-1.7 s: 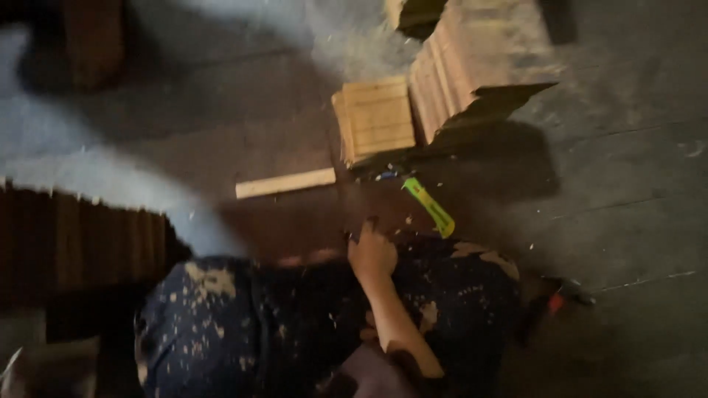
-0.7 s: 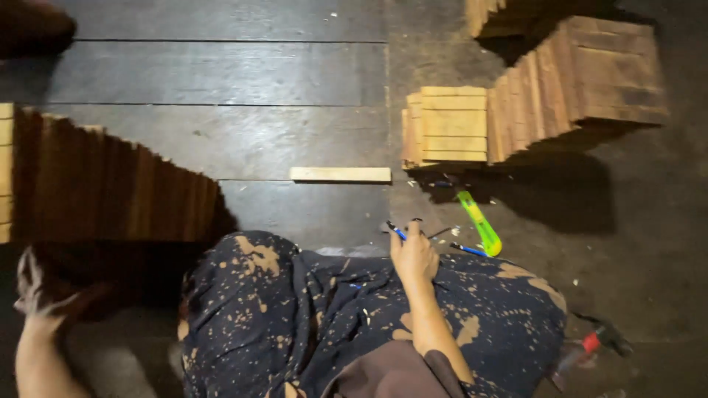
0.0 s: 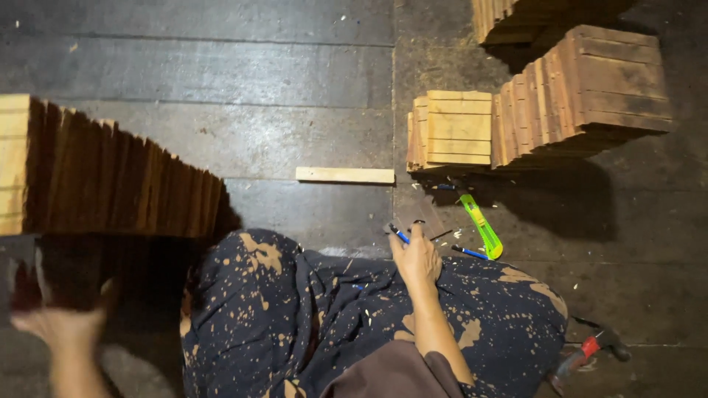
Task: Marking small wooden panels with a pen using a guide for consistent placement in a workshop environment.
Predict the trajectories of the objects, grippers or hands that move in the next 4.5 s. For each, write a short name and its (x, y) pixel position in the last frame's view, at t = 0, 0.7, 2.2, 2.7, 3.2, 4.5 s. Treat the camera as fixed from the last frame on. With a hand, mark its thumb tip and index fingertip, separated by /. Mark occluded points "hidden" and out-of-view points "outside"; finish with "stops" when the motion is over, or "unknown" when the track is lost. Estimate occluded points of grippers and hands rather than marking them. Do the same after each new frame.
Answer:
yellow grooved wooden panel: (459, 128) (468, 126) (344, 210) (361, 219) stops
brown template with cutout: (416, 214) (415, 221) (421, 215) (426, 216) (426, 214) (434, 209)
blue and black pen: (402, 235) (398, 232) (410, 229) (415, 227) (419, 222) (424, 221)
left hand: (110, 283)/(46, 271) (467, 177)/(468, 91) (324, 235)/(332, 232) (362, 262)/(363, 191) (355, 219)/(332, 189) (341, 249)/(368, 216)
right hand: (394, 239)/(412, 231) (393, 250)/(405, 237) (398, 243)/(416, 235) (403, 240)/(420, 233) (406, 238)/(424, 230) (410, 229)/(427, 217)

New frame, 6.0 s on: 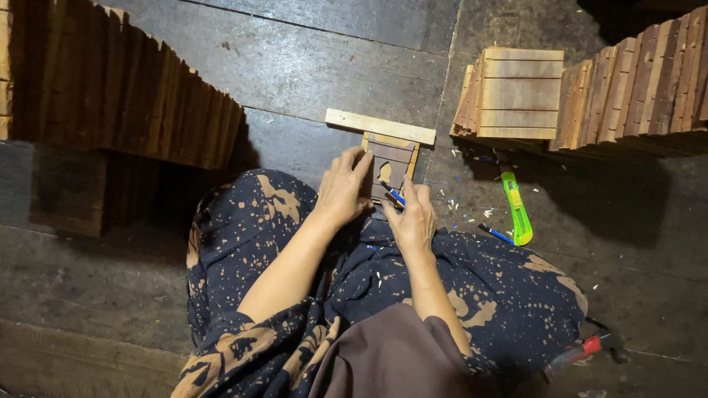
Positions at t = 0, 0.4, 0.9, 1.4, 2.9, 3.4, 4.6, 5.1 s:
blue and black pen: (395, 195) (395, 195) (457, 199) (437, 186) (434, 183) (414, 232) hidden hidden
left hand: (368, 207)/(369, 155) (371, 204)/(373, 154) (386, 195)/(384, 150) (383, 199)/(384, 151) (385, 196)/(384, 151) (387, 196)/(385, 154) (385, 115)/(393, 87) (393, 132)/(395, 78)
right hand: (383, 204)/(405, 177) (385, 202)/(405, 176) (471, 182)/(455, 178) (425, 177)/(433, 176) (420, 177)/(419, 176) (404, 225)/(400, 220) (356, 168)/(355, 154) (355, 163)/(364, 134)

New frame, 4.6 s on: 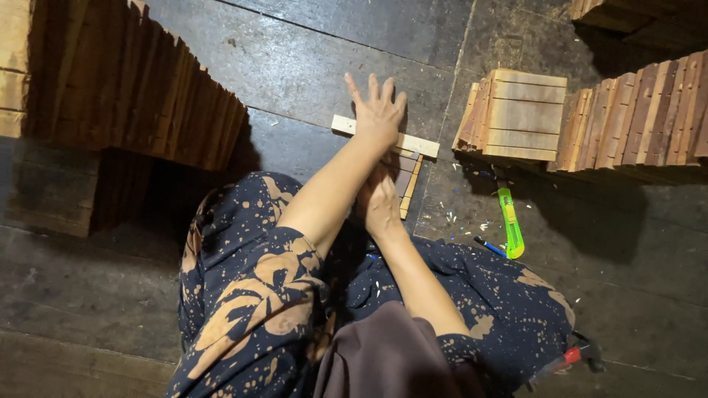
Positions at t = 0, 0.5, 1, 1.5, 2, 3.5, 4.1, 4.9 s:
blue and black pen: hidden hidden (362, 247) (391, 238) (421, 229) (426, 135) (441, 149) (405, 199)
left hand: (388, 128)/(397, 101) (394, 145)/(400, 92) (382, 139)/(401, 92) (381, 134)/(400, 93) (382, 151)/(394, 138) (370, 176)/(380, 161) (368, 175)/(379, 161) (374, 197)/(384, 155)
right hand: (359, 180)/(360, 166) (357, 174)/(369, 147) (364, 229)/(361, 219) (366, 199)/(369, 186) (408, 221)/(405, 217) (411, 141)/(411, 134) (428, 151)/(428, 145) (396, 188)/(394, 184)

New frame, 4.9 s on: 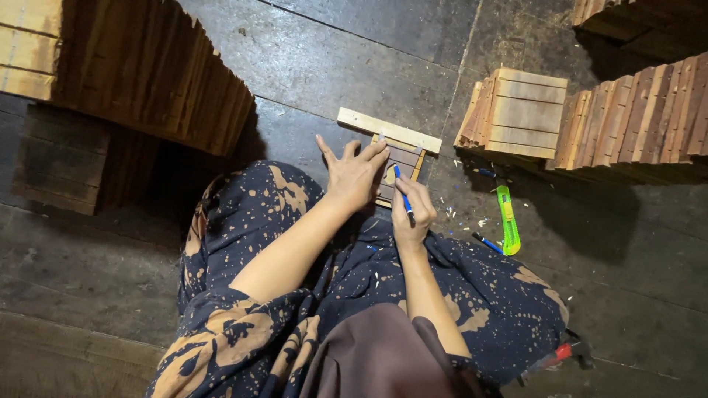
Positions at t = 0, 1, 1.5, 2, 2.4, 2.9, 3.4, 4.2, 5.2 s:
blue and black pen: (405, 197) (412, 192) (414, 174) (399, 206) (396, 175) (403, 177) (405, 175) (401, 176) hidden
left hand: (374, 193)/(386, 152) (374, 192)/(387, 152) (374, 189)/(386, 150) (374, 190)/(387, 152) (373, 189)/(386, 152) (376, 180)/(390, 155) (374, 183)/(391, 155) (374, 179)/(391, 156) (378, 172)/(396, 157)
right hand: (397, 185)/(396, 181) (400, 188)/(400, 183) (402, 178)/(401, 176) (394, 198)/(391, 189) (388, 188)/(387, 181) (389, 182)/(388, 182) (389, 185)/(387, 184) (388, 182)/(384, 188) (380, 191)/(380, 193)

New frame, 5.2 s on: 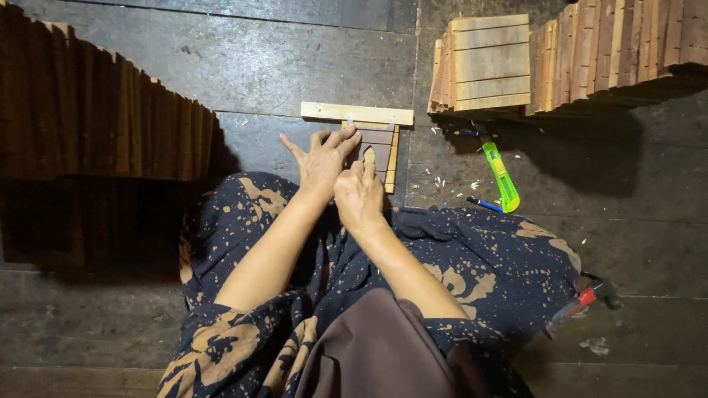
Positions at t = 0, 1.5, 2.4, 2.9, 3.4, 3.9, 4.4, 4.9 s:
brown template with cutout: (371, 155) (361, 153) (359, 151) (355, 151) (360, 147) stops
blue and black pen: hidden (375, 123) (380, 126) (395, 135) (410, 145) (389, 166) (382, 166) (371, 209)
left hand: (347, 158)/(360, 139) (349, 171)/(349, 132) stops
right hand: (352, 177)/(352, 179) (364, 145)/(361, 141) (363, 148)/(361, 142) (362, 151)/(366, 143) (390, 148)/(388, 141) (373, 157)/(374, 152) (366, 162)/(364, 159) (360, 196)/(355, 194)

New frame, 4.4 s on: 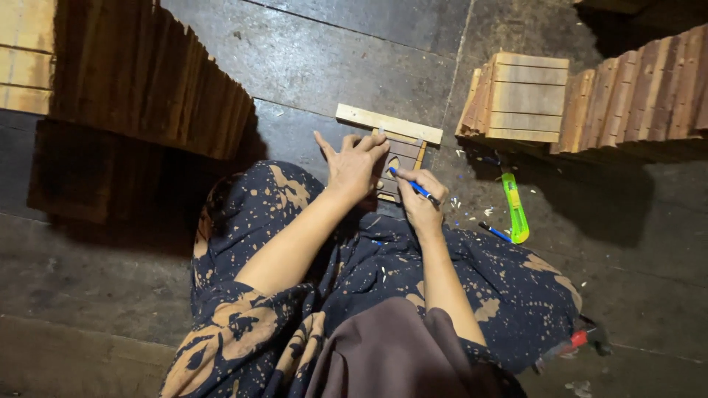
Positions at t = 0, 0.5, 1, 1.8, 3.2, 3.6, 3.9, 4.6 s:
yellow grooved wooden panel: (394, 167) (394, 167) (394, 167) (394, 167) (152, 202) (91, 148) (78, 149) (72, 183)
brown template with cutout: (395, 165) (395, 163) (393, 164) (398, 161) (457, 176) (450, 182) (451, 173) (446, 193)
blue and black pen: (414, 186) (396, 225) (388, 233) (400, 204) (463, 190) (458, 195) (457, 194) (519, 119)
left hand: (376, 184)/(386, 147) (378, 182)/(387, 144) (378, 182)/(386, 143) (378, 178)/(383, 140) (199, 239)/(99, 160) (122, 178)/(36, 114) (121, 170)/(51, 120) (379, 201)/(380, 166)
right hand: (399, 178)/(397, 175) (387, 211)/(383, 208) (377, 219)/(373, 211) (405, 208)/(403, 178) (452, 193)/(465, 186) (449, 200)/(461, 191) (450, 202)/(461, 189) (477, 119)/(549, 96)

